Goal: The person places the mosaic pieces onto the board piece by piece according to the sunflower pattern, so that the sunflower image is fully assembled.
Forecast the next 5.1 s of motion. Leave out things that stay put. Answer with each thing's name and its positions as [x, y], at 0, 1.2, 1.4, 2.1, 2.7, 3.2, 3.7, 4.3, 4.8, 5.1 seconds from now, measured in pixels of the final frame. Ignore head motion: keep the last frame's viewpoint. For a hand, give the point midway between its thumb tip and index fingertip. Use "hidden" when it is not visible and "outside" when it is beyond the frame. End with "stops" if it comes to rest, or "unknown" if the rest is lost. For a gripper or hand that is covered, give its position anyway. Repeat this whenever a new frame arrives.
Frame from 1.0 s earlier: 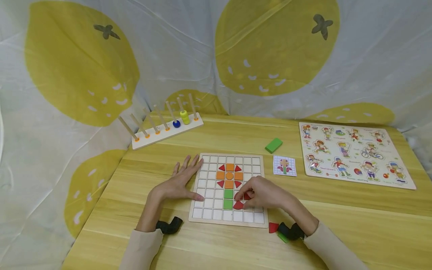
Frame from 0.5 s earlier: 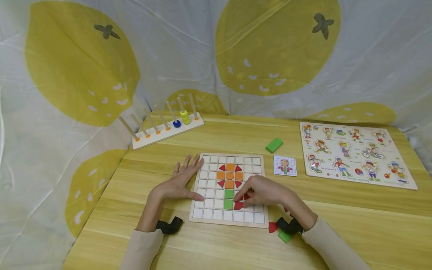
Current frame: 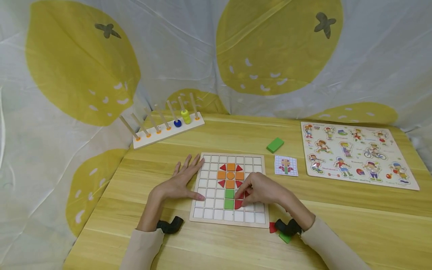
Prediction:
green square tile: [285, 237] [285, 237] [286, 236] [282, 226] [280, 206] [233, 216] [228, 215] stops
red quarter-circle tile: [273, 227] [273, 227] [273, 227] [274, 223] [272, 206] stops
right hand: [234, 204] [278, 220] [283, 232] [281, 227] [277, 208] [233, 218] [224, 218] [223, 218] [251, 200] [275, 198]

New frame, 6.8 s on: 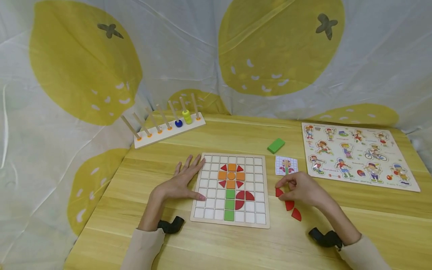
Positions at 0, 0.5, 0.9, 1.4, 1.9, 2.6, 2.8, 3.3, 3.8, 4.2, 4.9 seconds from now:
red quarter-circle tile: [279, 192] [276, 194] [266, 191] [223, 195] stops
red quarter-circle tile: [290, 205] [290, 205] [290, 205] [290, 205] [290, 205] [290, 205] [290, 205] [290, 205] [290, 206] [280, 195] [280, 198]
right hand: [274, 195] [271, 196] [260, 194] [217, 197] [216, 196] [216, 195] [216, 195] [237, 192] [283, 209] [274, 199] [279, 203]

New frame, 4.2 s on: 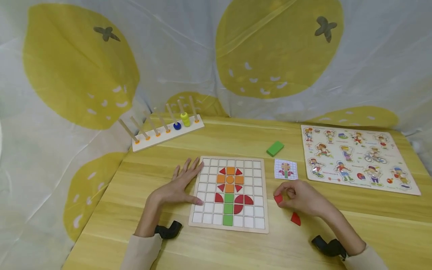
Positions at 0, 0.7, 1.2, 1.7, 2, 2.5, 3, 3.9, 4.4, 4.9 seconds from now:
red quarter-circle tile: [279, 199] [279, 202] [278, 204] [242, 194] [215, 198] [210, 197] stops
right hand: [273, 203] [279, 207] [275, 206] [239, 197] [211, 201] [207, 201] [205, 200] [205, 200] [235, 193] [288, 218]

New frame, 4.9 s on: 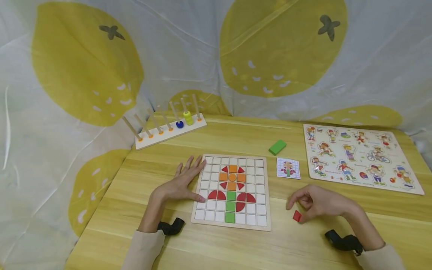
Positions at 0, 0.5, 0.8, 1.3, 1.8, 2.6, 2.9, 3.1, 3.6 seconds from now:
red quarter-circle tile: [297, 216] [287, 210] [287, 210] [287, 205] [234, 203] [222, 205] stops
right hand: [290, 216] [282, 212] [282, 212] [285, 207] [232, 207] [219, 207] stops

